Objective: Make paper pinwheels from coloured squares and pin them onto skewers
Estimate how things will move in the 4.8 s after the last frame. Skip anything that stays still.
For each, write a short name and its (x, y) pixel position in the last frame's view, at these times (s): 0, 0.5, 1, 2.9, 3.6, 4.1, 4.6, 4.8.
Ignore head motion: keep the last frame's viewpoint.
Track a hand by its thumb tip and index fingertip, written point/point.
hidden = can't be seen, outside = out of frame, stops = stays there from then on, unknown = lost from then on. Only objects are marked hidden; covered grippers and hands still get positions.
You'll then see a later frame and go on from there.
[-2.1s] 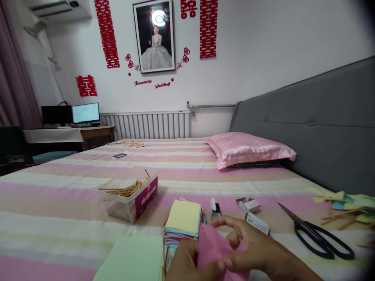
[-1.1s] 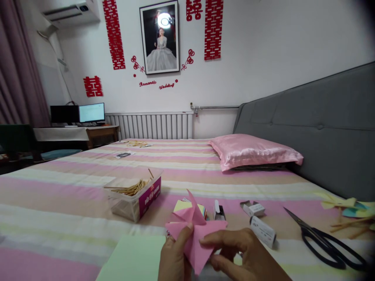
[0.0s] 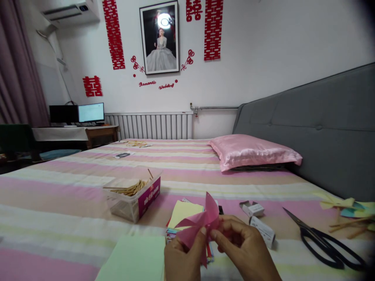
pink paper pinwheel: (203, 226) (204, 226) (208, 230) (196, 236) (200, 226) (204, 226) (203, 227) (206, 229)
left hand: (209, 225)/(210, 234) (210, 227)/(210, 232) (210, 228)/(210, 242) (197, 229)/(192, 237) (200, 227)/(199, 240) (208, 229)/(208, 233) (205, 231)/(203, 241) (205, 231)/(202, 242)
right hand: (210, 230)/(215, 243) (210, 231)/(214, 243) (214, 227)/(222, 220) (213, 263)/(200, 258) (205, 237)/(214, 249) (207, 236)/(220, 248) (208, 238)/(220, 247) (211, 235)/(226, 235)

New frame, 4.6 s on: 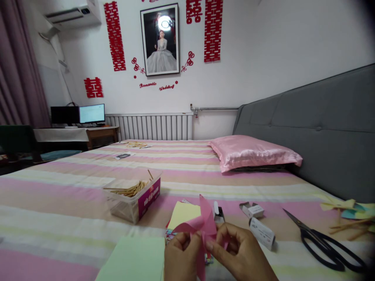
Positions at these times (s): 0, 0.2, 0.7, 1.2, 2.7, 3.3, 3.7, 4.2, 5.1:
pink paper pinwheel: (203, 228) (205, 230) (201, 230) (207, 232) (209, 232) (211, 233) (213, 240) (223, 254) (223, 248)
left hand: (204, 232)/(203, 242) (204, 232)/(201, 244) (201, 231)/(198, 243) (207, 238)/(205, 249) (207, 237)/(198, 252) (214, 240)/(211, 245) (212, 238)/(213, 245) (226, 255)/(221, 260) (226, 251)/(222, 259)
right hand: (207, 239)/(219, 248) (210, 236)/(225, 236) (209, 240)/(208, 245) (210, 237)/(216, 246) (212, 238)/(214, 243) (213, 235)/(221, 241) (220, 224)/(220, 222) (226, 239)/(218, 237) (225, 236)/(222, 241)

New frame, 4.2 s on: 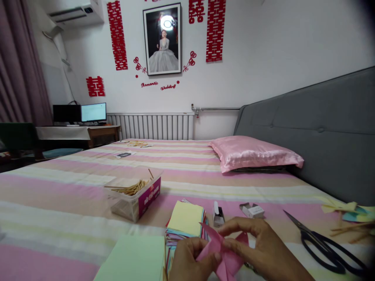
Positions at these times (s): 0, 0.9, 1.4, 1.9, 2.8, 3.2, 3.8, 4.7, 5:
pink paper pinwheel: (223, 253) (222, 248) (217, 243) (206, 231) (204, 230) (205, 229) (205, 229) (210, 225) (212, 225)
silver thumbtack: hidden hidden hidden hidden hidden hidden (230, 230) (212, 237) (214, 235)
left hand: (226, 254)/(221, 259) (226, 251)/(221, 258) (214, 239)/(214, 246) (203, 228)/(202, 231) (202, 226)/(202, 231) (201, 226)/(202, 230) (202, 226)/(202, 230) (211, 230)/(211, 236) (213, 230)/(214, 236)
right hand: (226, 238)/(218, 236) (225, 235)/(222, 241) (232, 217)/(231, 217) (248, 256)/(238, 246) (247, 251)/(236, 252) (245, 245)/(236, 247) (231, 230)/(229, 231) (213, 238)/(212, 241) (214, 236)/(214, 240)

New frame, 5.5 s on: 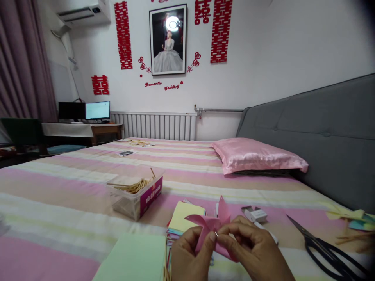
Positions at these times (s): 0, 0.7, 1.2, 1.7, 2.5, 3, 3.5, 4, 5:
pink paper pinwheel: (216, 226) (215, 225) (217, 226) (218, 227) (219, 227) (220, 228) (219, 234) (230, 228) (228, 228)
right hand: (218, 233)/(216, 241) (219, 231)/(219, 241) (223, 229)/(229, 212) (216, 237)/(208, 221) (219, 233)/(209, 219) (220, 232)/(210, 221) (218, 235)/(214, 228) (226, 228)/(222, 219) (230, 224)/(223, 221)

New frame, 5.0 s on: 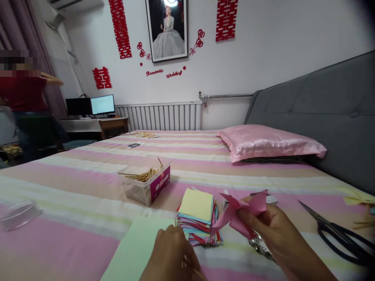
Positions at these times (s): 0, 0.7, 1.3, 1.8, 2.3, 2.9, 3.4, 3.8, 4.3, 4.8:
pink paper pinwheel: (237, 212) (243, 242) (239, 244) (238, 243) (237, 243) (238, 246) (241, 243) (242, 233) (226, 200) (226, 195)
wooden skewer: (197, 272) (212, 223) (216, 231) (219, 231) (217, 231) (216, 233) (216, 233) (212, 236) (209, 222) (210, 220)
left hand: (186, 269)/(201, 270) (206, 228)/(212, 234) (207, 235)/(210, 234) (208, 235)/(211, 235) (211, 236)/(214, 238) (209, 236)/(211, 244) (211, 236)/(215, 242) (216, 239)/(219, 244) (211, 225)/(212, 237) (214, 224)/(216, 230)
right hand: (239, 208)/(232, 205) (247, 235)/(246, 237) (243, 238)/(244, 237) (243, 237)/(245, 239) (244, 243)/(246, 241) (248, 241)/(246, 240) (261, 246)/(252, 240) (244, 224)/(257, 224) (252, 199)/(251, 192) (235, 212)/(239, 209)

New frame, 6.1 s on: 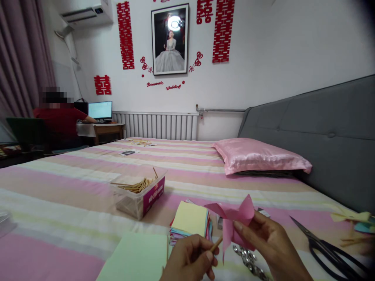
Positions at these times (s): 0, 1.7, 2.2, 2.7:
pink paper pinwheel: (233, 220) hidden outside hidden
right hand: (237, 221)/(230, 210) outside outside outside

